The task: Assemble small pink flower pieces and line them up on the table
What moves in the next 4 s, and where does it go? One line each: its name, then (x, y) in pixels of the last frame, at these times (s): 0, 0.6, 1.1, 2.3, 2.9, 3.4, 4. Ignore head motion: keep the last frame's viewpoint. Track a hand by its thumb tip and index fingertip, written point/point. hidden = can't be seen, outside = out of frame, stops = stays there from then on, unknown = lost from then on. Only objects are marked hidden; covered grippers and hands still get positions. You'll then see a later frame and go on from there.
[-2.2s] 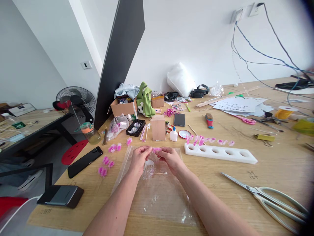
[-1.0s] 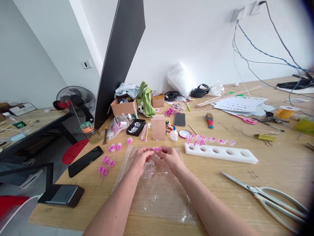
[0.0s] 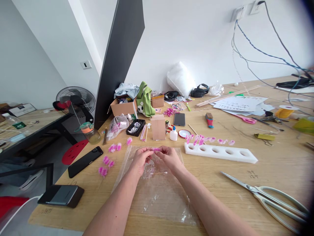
left hand: (154, 153)/(154, 152) (150, 150)/(147, 158) (152, 151)/(152, 152) (147, 147)/(149, 153) (155, 150)/(154, 150) (155, 150)/(152, 152) (156, 150)/(153, 153)

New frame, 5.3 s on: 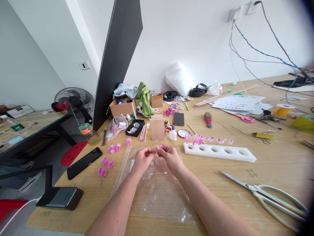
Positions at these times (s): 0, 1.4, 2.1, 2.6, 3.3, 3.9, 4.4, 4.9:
pink fuzzy flower piece: (158, 149) (154, 149) (155, 149) (156, 147) (151, 147) (153, 150) stops
left hand: (154, 155)/(155, 153) (152, 146)/(149, 151) (152, 147)/(149, 152) (149, 145)/(147, 144) (143, 143)/(141, 145) (151, 141)/(146, 143) (140, 149)/(138, 150) (95, 174)/(96, 175)
right hand: (156, 146)/(157, 152) (154, 148)/(154, 152) (157, 147)/(158, 151) (157, 147)/(159, 151) (164, 138)/(164, 144) (165, 139)/(165, 146) (165, 141)/(164, 145) (163, 143)/(164, 145)

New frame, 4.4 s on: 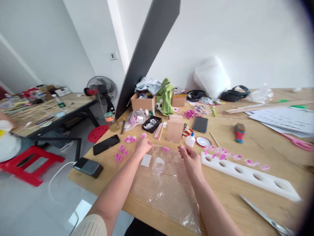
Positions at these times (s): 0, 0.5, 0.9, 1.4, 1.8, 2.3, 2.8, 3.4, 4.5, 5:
pink fuzzy flower piece: (126, 153) (126, 153) (126, 153) (125, 153) (139, 145) (167, 142) (164, 145) (167, 147) stops
left hand: (154, 146)/(152, 147) (114, 158)/(115, 158) (118, 164)/(120, 164) (121, 161)/(124, 158) (135, 152)/(135, 154) (167, 150)/(166, 150) (165, 150)/(164, 151) (168, 153)/(166, 154) stops
right hand: (181, 146)/(179, 149) (179, 147)/(179, 149) (178, 148)/(178, 151) (178, 148)/(178, 151) (175, 148)/(175, 152) (166, 153)/(164, 155) (163, 154)/(162, 159) (176, 148)/(174, 153) (180, 147)/(174, 144) (178, 146)/(172, 148)

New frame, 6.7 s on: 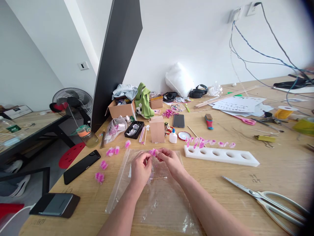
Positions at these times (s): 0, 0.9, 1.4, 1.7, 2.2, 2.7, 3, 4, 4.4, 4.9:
right hand: (155, 151)/(155, 156) (155, 151)/(157, 157) (155, 153)/(156, 156) (154, 154)/(155, 157) (154, 156)/(156, 161) (156, 152)/(157, 161) (150, 157)/(156, 164) (151, 157)/(155, 163) (158, 148)/(157, 160) (154, 154)/(153, 163)

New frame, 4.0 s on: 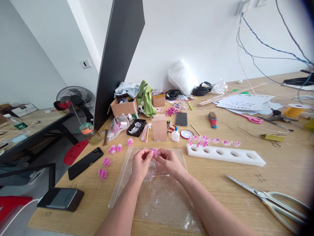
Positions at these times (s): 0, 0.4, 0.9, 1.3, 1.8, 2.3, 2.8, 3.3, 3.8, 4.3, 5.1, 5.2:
left hand: (154, 151)/(154, 154) (153, 151)/(153, 154) (156, 152)/(156, 158) (156, 152)/(157, 157) (156, 151)/(158, 159) (154, 152)/(158, 157) (155, 153)/(157, 161) (148, 152)/(153, 148) (156, 159)/(162, 154) (153, 154)/(155, 154) (149, 152)/(150, 149) (150, 152)/(150, 149)
right hand: (153, 155)/(157, 161) (160, 146)/(159, 158) (156, 152)/(155, 161) (157, 152)/(157, 161) (156, 152)/(156, 161) (155, 151)/(154, 161) (156, 151)/(154, 161) (158, 149)/(159, 161) (159, 147)/(160, 157) (169, 144)/(165, 160) (154, 151)/(152, 152) (155, 151)/(153, 154)

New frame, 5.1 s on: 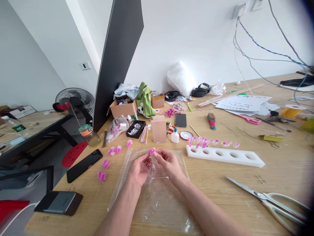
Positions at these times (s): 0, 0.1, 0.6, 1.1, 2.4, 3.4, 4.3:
pink fuzzy flower piece: (152, 151) (153, 151) (155, 150) (152, 152) (153, 162) (153, 169) (155, 172)
left hand: (149, 153)/(149, 151) (149, 154)/(150, 151) (136, 146)/(144, 148) (150, 156)/(149, 151) (155, 167)/(157, 169) (151, 173)/(154, 173) (152, 173)/(153, 178)
right hand: (154, 153)/(152, 153) (154, 153)/(153, 156) (156, 151)/(157, 156) (158, 154)/(155, 158) (161, 151)/(148, 157) (159, 172)/(147, 161) (157, 172)/(156, 170)

